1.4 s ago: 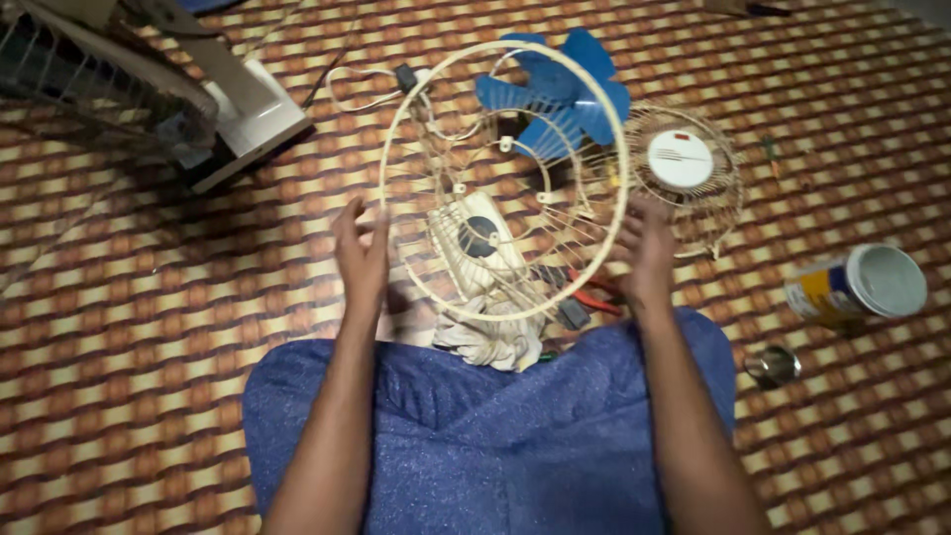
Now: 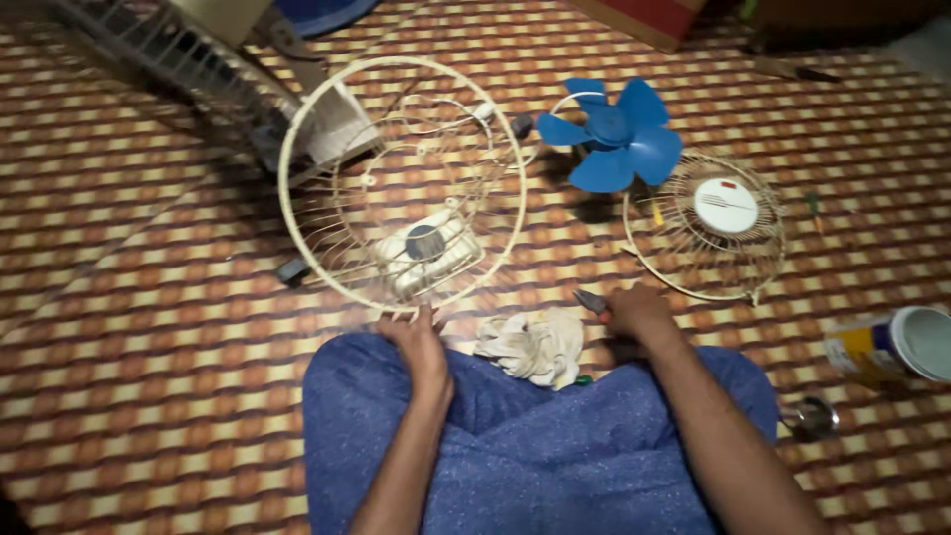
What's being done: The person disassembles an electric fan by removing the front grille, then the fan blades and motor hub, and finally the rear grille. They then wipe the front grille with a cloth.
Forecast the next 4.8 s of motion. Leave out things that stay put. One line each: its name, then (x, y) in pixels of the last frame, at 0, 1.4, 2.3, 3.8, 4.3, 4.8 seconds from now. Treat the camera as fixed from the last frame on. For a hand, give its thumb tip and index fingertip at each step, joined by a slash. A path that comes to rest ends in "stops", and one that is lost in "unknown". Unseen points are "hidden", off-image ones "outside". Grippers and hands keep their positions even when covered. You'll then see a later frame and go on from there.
cream wire rear fan grille with attached base: (404, 190) (380, 187) (388, 190) (391, 181) (400, 189) (453, 225)
off-white cloth rag: (532, 346) (502, 343) (502, 321) (544, 305) (564, 305) (591, 240)
red-handled pliers: (599, 308) (624, 329) stops
left hand: (424, 302)/(395, 300) (390, 302)/(369, 305) (427, 313)/(410, 281) (313, 251)/(295, 252) (310, 255)/(309, 272) (331, 260)/(329, 282)
right hand: (605, 321)/(615, 305) (520, 312)/(518, 291) (510, 347)/(518, 283) (584, 255)/(562, 248) (601, 263)/(604, 252) (616, 248)/(631, 206)

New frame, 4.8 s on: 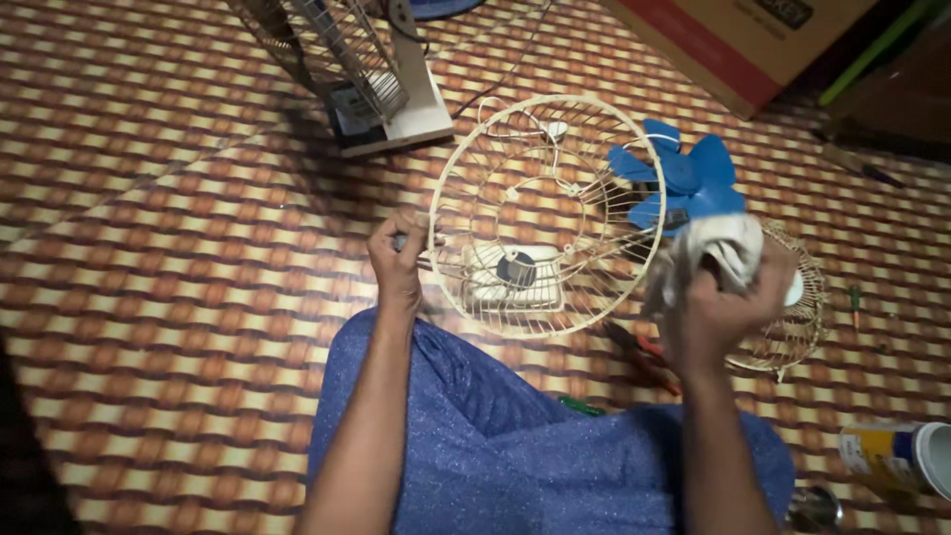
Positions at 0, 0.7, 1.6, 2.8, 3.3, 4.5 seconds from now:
off-white cloth rag: (706, 260) (563, 262) (563, 264) (503, 286) (502, 280) (536, 233)
left hand: (422, 222)/(414, 242) (419, 220)/(411, 243) (415, 213)/(421, 203) (359, 222)/(424, 203) (366, 222)/(425, 209) (442, 221)/(433, 208)
right hand: (707, 276)/(736, 240) (514, 264)/(497, 230) (497, 261)/(473, 229) (420, 300)/(414, 268) (408, 284)/(403, 257) (471, 200)/(474, 167)

